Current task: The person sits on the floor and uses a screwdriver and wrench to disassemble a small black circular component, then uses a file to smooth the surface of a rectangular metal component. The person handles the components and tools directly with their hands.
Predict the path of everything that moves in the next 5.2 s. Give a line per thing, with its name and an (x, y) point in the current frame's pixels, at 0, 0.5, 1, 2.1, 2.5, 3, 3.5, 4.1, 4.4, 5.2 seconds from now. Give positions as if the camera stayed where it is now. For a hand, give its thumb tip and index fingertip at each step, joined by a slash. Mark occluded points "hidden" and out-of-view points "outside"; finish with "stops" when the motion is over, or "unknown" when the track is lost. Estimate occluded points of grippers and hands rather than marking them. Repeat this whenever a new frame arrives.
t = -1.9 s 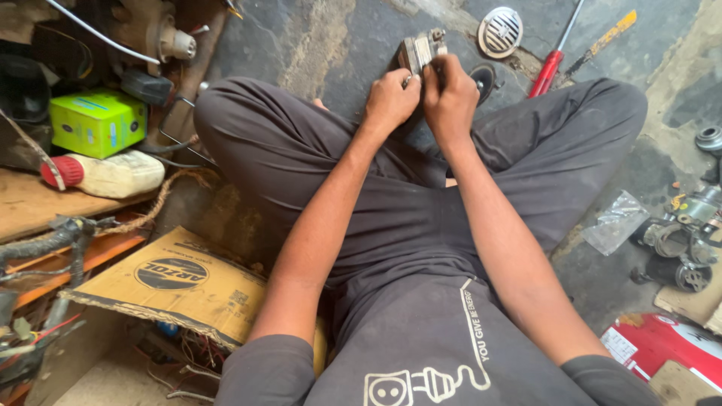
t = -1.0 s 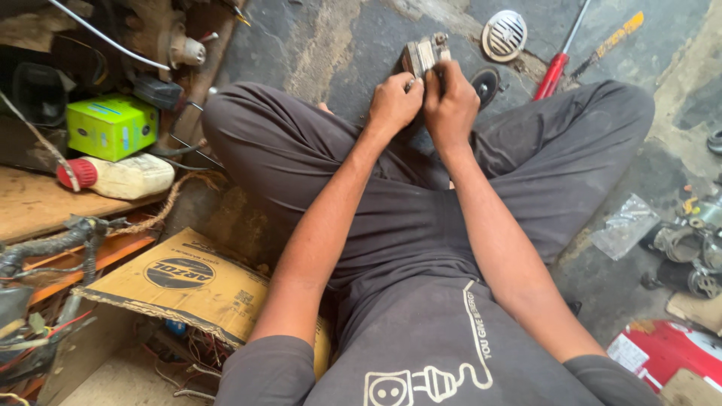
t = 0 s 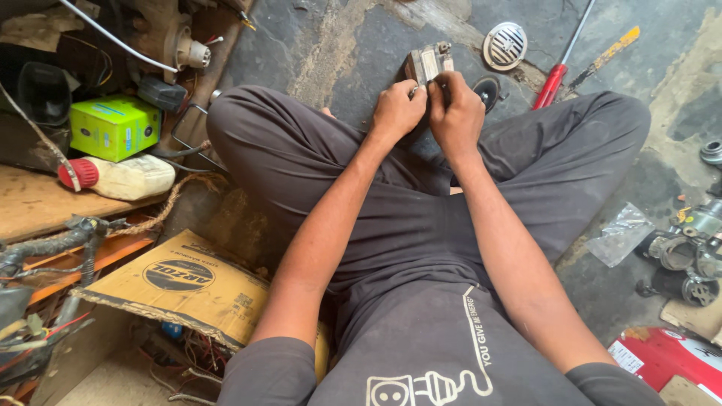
dark folded sandpaper piece: (443, 88) (442, 81) (441, 81) (461, 75) (448, 88) (448, 88) (448, 83) stops
right hand: (432, 80)/(439, 78) (434, 77)/(440, 74) (433, 78)/(439, 77) (448, 63)/(455, 58) (439, 83)/(445, 80) (439, 81)/(445, 79) stops

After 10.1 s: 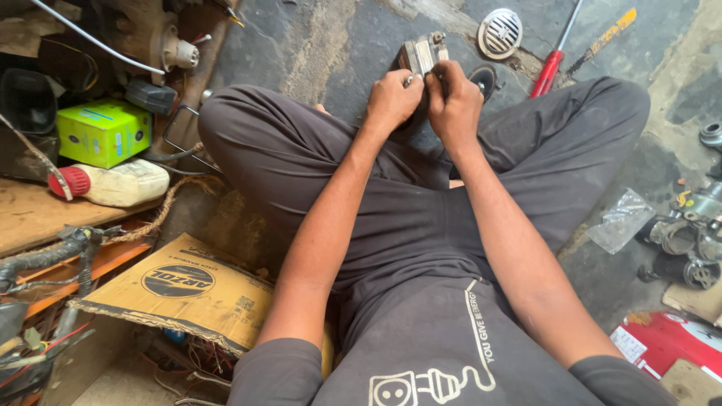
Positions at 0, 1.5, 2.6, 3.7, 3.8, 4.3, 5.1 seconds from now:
dark folded sandpaper piece: (441, 79) (440, 79) (439, 75) (439, 67) (438, 73) (440, 68) (497, 124)
right hand: (431, 71)/(438, 68) (430, 71)/(436, 68) (430, 69)/(436, 66) (432, 67)/(437, 65) (431, 68)/(437, 66) (432, 66)/(438, 64) (508, 114)/(505, 108)

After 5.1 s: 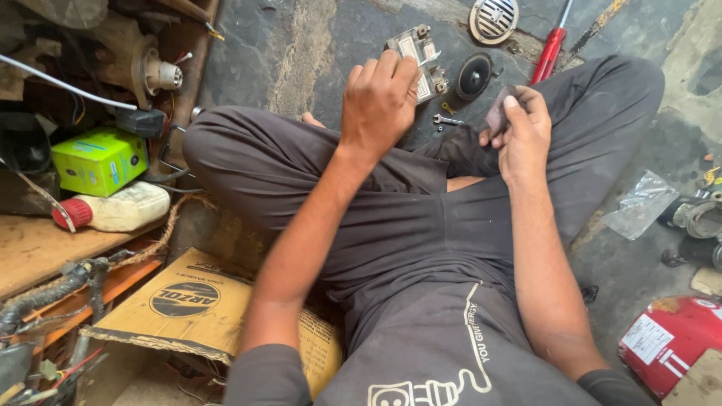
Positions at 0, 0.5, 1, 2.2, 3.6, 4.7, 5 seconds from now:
small flat metal contact strip: (400, 78) (397, 84) (416, 95) (400, 87) (397, 94) stops
dark folded sandpaper piece: (500, 111) (481, 115) (461, 120) (509, 44) stops
hacksaw blade with yellow end: (598, 25) (598, 25) (598, 25) (598, 25) hidden (470, 159) (465, 168)
left hand: (412, 84)/(405, 82) (394, 90)/(387, 107) (405, 99)/(400, 118) (392, 90)/(407, 96) (391, 96)/(389, 91) (397, 94)/(399, 111) (394, 93)/(399, 109)
right hand: (511, 99)/(508, 93) (489, 101)/(486, 90) (467, 111)/(462, 102) (541, 36)/(554, 18) outside/(713, 34) (423, 108)/(430, 96) (426, 114)/(423, 104)

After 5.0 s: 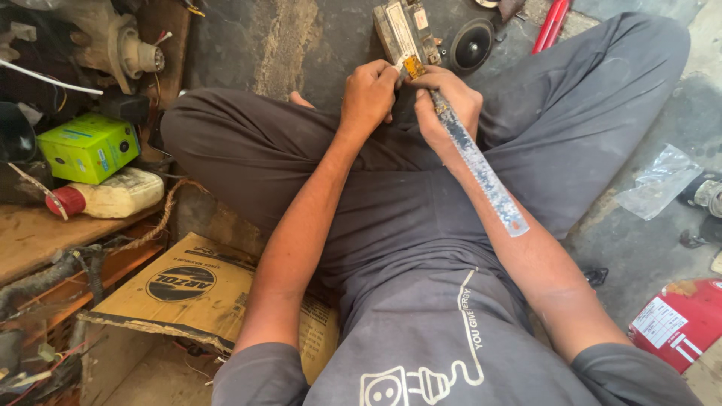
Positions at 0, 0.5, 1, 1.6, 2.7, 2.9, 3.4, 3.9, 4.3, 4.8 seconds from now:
hacksaw blade with yellow end: (465, 147) (453, 150) (425, 159) (415, 159) (418, 161) (419, 160) (420, 161) (423, 160) (421, 159) (434, 154)
right hand: (424, 90)/(419, 79) (418, 94)/(415, 83) (409, 104)/(407, 91) (405, 104)/(402, 91) (409, 106)/(404, 92) (407, 106)/(404, 93) (405, 107)/(403, 96) (410, 104)/(404, 91) (408, 105)/(403, 92) (412, 92)/(418, 64)

